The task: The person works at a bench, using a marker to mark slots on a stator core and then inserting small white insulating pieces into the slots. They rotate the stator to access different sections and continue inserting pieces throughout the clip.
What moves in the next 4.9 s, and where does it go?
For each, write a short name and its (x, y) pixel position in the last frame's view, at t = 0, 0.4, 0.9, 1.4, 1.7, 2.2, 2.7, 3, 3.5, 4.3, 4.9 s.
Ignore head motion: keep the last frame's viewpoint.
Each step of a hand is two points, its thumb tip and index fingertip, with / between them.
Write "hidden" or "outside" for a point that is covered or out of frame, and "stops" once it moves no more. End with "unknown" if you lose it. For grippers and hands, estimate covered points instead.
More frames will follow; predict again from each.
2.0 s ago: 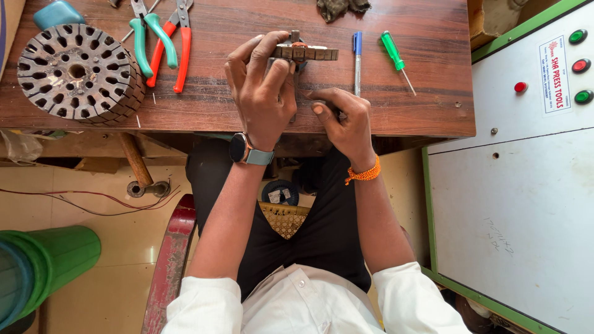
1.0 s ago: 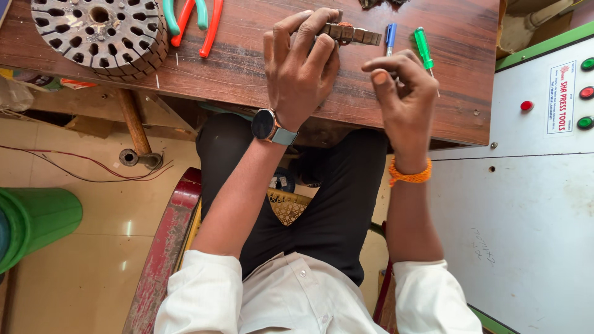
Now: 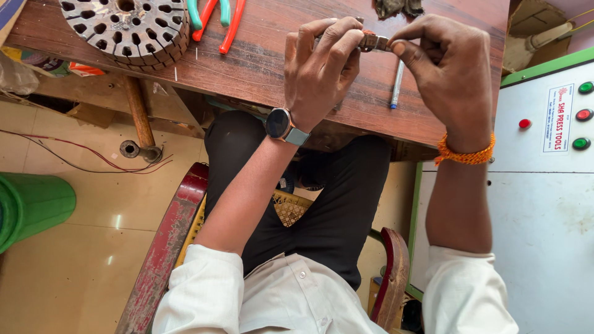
left hand: (357, 46)/(359, 28) (358, 46)/(363, 27) (357, 47)/(361, 27) (358, 47)/(360, 25) (357, 47)/(358, 24) (356, 47)/(359, 23) (373, 54)/(363, 23) (371, 51)/(367, 23) (369, 46)/(374, 14) (335, 51)/(365, 30) (351, 67)/(343, 62)
right hand: (395, 42)/(398, 39) (385, 15)/(386, 12) (377, 24)/(383, 22) (386, 9)/(389, 9) (386, 1)/(387, 7) (390, 4)/(396, 5) (384, 10)/(392, 13) (382, 3)/(385, 10) (388, 6)/(394, 5) (356, 75)/(358, 76) (372, 95)/(370, 86)

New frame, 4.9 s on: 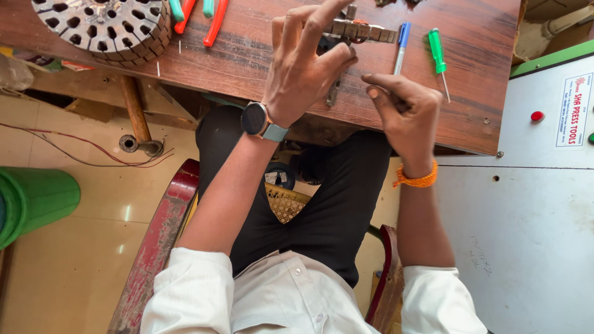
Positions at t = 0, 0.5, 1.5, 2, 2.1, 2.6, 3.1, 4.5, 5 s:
left hand: (350, 58)/(341, 53) (354, 39)/(345, 39) (361, 41)/(357, 36) (361, 41)/(354, 35) (363, 43)/(359, 19) (343, 37)/(349, 10) (335, 31)/(341, 5) (358, 43)/(344, 43) (359, 47)/(353, 17)
right hand: (372, 87)/(370, 78) (396, 22)/(395, 18) (415, 20)/(427, 26) unknown

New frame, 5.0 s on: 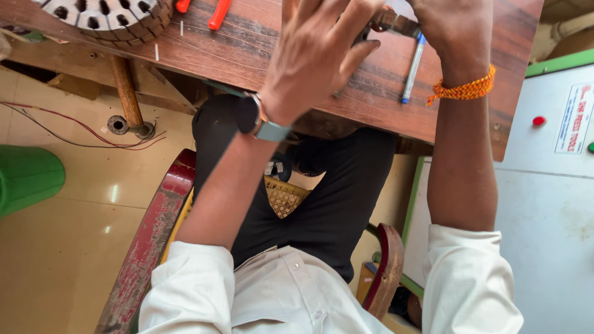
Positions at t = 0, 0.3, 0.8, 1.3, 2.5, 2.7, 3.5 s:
small slotted metal stator core with copper winding: (384, 19) (379, 19) (376, 18) (368, 18) (386, 16) stops
left hand: (372, 38)/(370, 5) (365, 30)/outside (361, 32)/outside (342, 51)/(352, 46) (370, 32)/(365, 19) (374, 34)/(372, 22) (373, 32)/(375, 14)

